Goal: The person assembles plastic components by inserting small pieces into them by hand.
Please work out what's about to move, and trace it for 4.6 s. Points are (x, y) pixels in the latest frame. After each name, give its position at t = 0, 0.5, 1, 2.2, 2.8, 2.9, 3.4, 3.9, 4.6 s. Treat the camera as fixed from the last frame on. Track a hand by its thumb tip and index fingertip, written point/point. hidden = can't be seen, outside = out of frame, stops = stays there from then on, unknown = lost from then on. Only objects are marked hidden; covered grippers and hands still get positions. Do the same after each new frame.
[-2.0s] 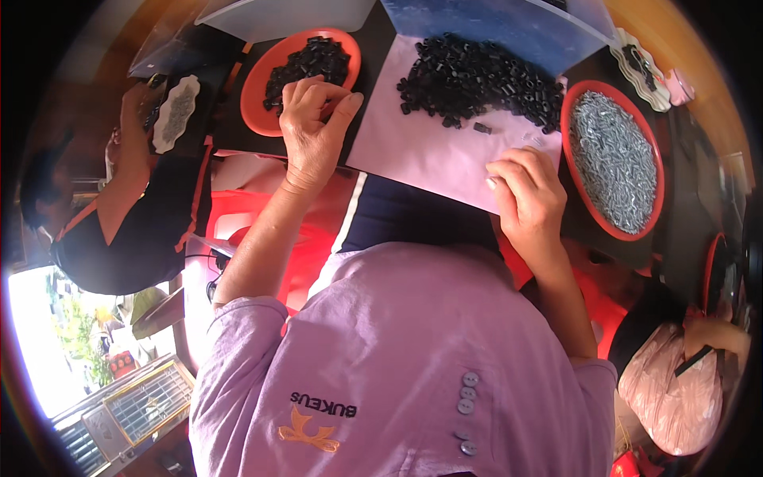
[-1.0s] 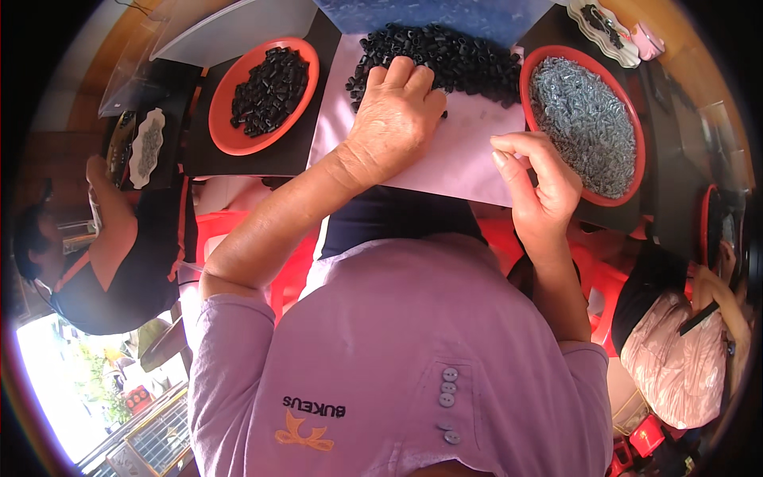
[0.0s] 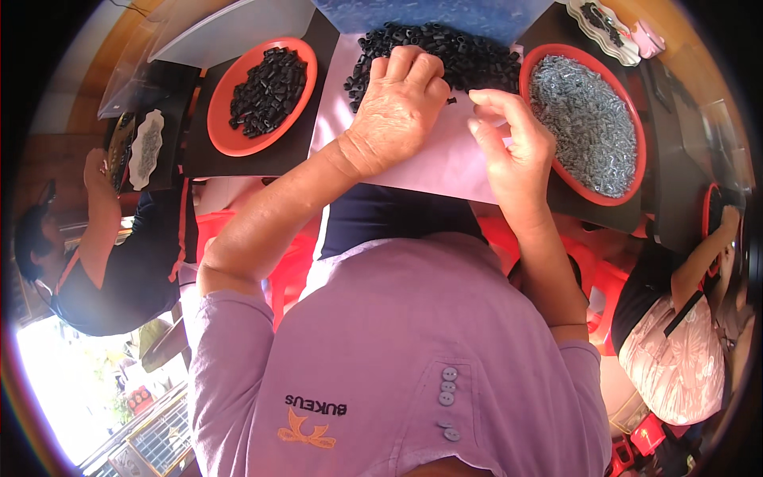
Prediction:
black plastic housing: (451, 100) (460, 110) (456, 116) (451, 124) (455, 124) (458, 125) (460, 126) (454, 129) (450, 129)
left hand: (436, 106)/(441, 92) (453, 114)/(453, 112) (450, 120)/(460, 122) (446, 130)/(453, 127) (448, 127)/(453, 125) (448, 130)/(453, 127) (446, 127)/(451, 119) (445, 135)/(449, 132) (442, 136)/(444, 130)
right hand: (476, 122)/(478, 95) (452, 122)/(463, 92) (457, 125)/(457, 98) (463, 120)/(452, 104) (467, 125)/(458, 108) (470, 126)/(463, 109) (472, 127)/(475, 112) (468, 124)/(464, 109) (471, 125)/(453, 110)

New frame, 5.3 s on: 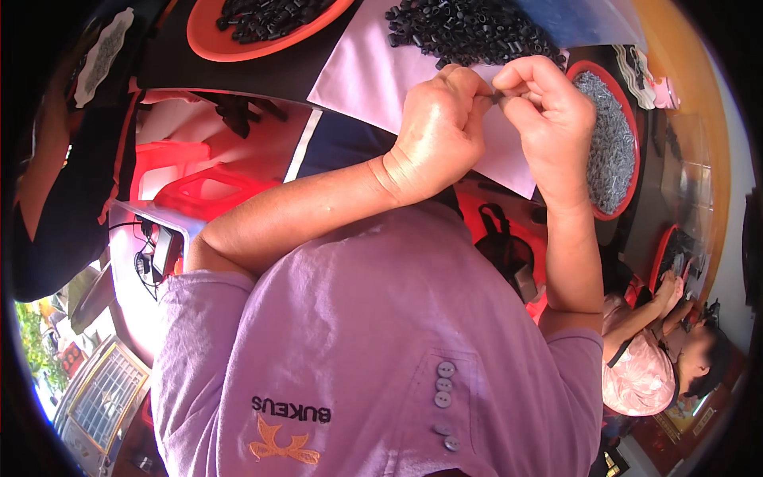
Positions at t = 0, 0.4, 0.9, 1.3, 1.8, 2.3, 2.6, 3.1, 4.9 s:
right hand: (512, 96)/(500, 79) (510, 92)/(502, 71) (510, 93)/(502, 76) (508, 92)/(498, 62) (512, 86)/(501, 67) (514, 89)/(505, 73) (510, 91)/(500, 71) stops

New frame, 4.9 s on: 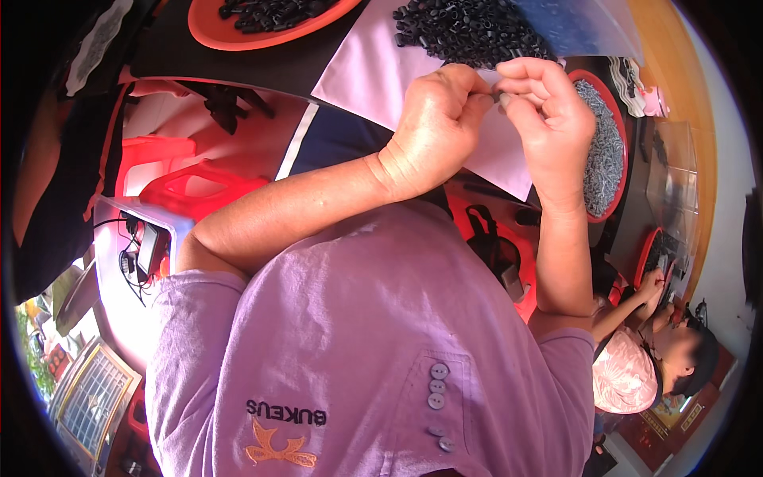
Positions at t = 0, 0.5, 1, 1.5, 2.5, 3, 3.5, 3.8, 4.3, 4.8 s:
black plastic housing: (495, 95) (493, 94) (493, 98) (492, 97) (490, 100) (489, 102) (485, 104) (477, 93) (465, 78) (442, 63)
left hand: (482, 103)/(482, 102) (478, 101)/(477, 100) (477, 103)/(476, 103) (477, 99)/(477, 102) (474, 104)/(474, 107) (473, 103)/(473, 106) (471, 101)/(475, 105) (450, 98)/(453, 100) (435, 65)/(439, 67) (419, 50)/(427, 50)
right hand: (514, 95)/(505, 73) (510, 95)/(509, 75) (510, 98)/(514, 78) (511, 96)/(517, 79) (505, 97)/(505, 79) (506, 107)/(507, 94) (502, 107)/(501, 90) (487, 114)/(492, 98) (497, 97)/(513, 97) (464, 85)/(480, 85)

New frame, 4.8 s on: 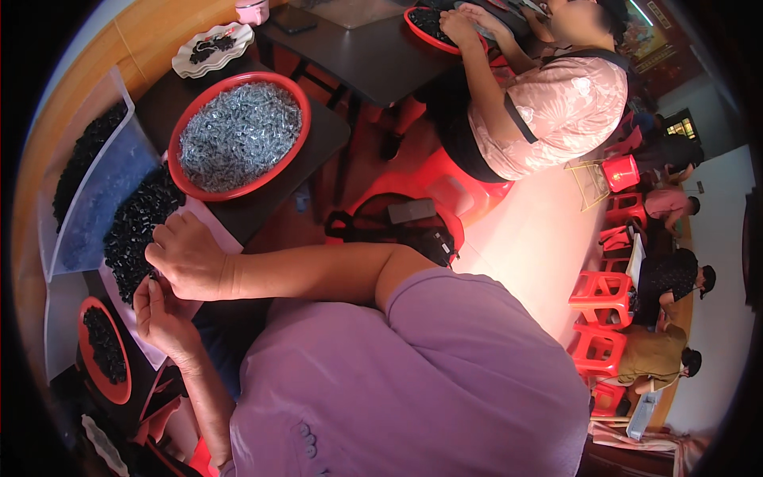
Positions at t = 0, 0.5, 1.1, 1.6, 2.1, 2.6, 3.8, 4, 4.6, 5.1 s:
black plastic housing: (154, 277) (157, 276) (156, 287) (158, 286) (161, 284) (163, 278) (163, 257) (166, 257) stops
left hand: (148, 285)/(151, 276) (157, 285)/(158, 277) (154, 293)/(156, 287) (157, 290)/(161, 287) (160, 290)/(164, 285) (164, 286)/(163, 278) (168, 265)/(157, 259) (172, 265)/(160, 261) stops
right hand: (164, 271)/(164, 260) (174, 257)/(168, 255) (215, 186)/(204, 191) (188, 196)/(179, 197) (178, 217)/(168, 223) (192, 270)/(177, 275) (155, 301)/(153, 301) (155, 303)/(153, 303) (156, 309)/(158, 310) (155, 311)/(159, 310)

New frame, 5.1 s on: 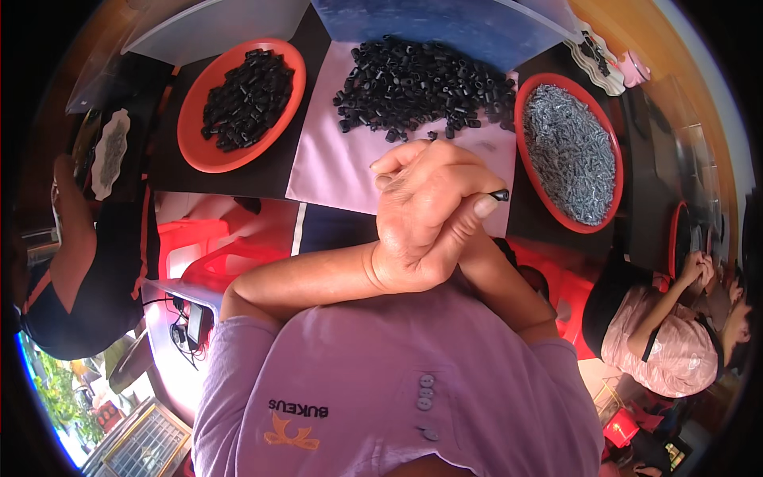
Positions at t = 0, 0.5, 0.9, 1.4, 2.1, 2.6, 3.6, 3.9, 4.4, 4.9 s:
black plastic housing: (501, 194) (491, 196) (485, 193) (488, 210) (364, 113) (372, 121) (373, 125) (376, 125) (378, 125) (384, 131)
left hand: (490, 200)/(493, 187) (480, 196)/(486, 183) (471, 194)/(478, 178) (474, 209)/(482, 195) (347, 115)/(369, 112) (359, 125)/(372, 122) (361, 127)/(374, 126) (364, 127)/(377, 124) (367, 126)/(381, 127) (374, 130)/(387, 128)
right hand: (392, 177)/(391, 178) (398, 179)/(397, 183) (409, 187)/(404, 202) (410, 196)/(403, 205) (379, 177)/(378, 164) (426, 390)/(397, 407) (495, 137)/(481, 126) (471, 125)/(457, 118) (455, 127)/(447, 118) (391, 136)/(387, 124)

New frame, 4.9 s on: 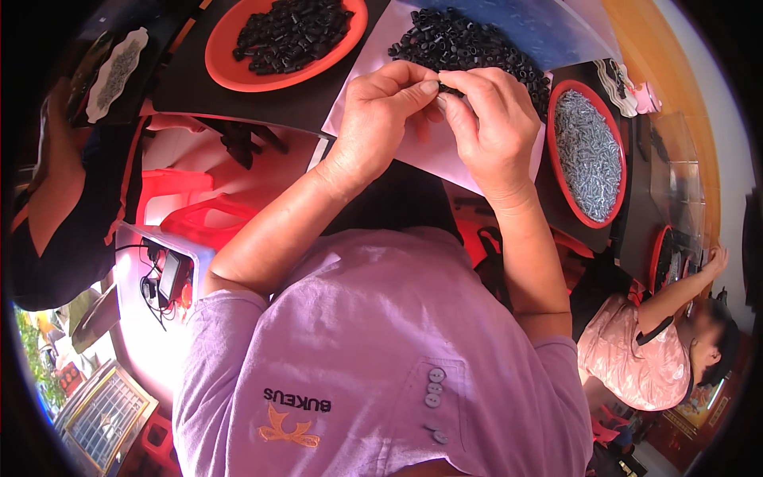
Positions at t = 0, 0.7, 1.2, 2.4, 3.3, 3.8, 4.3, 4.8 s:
black plastic housing: (441, 87) (445, 90) (444, 92) (447, 30) (455, 89) (451, 92) (457, 95) (459, 93)
left hand: (432, 84)/(442, 87) (437, 89)/(444, 94) (433, 89)/(442, 93) (432, 30)/(446, 32) (442, 90)/(448, 92) (443, 93)/(449, 95) (449, 96)/(451, 99) (450, 95)/(450, 100)
right hand: (446, 94)/(450, 80) (490, 107)/(488, 100) (482, 105)/(481, 100) (442, 108)/(443, 96) (471, 85)/(463, 83) (461, 89)/(458, 80) (470, 91)/(468, 75) (472, 90)/(469, 74)

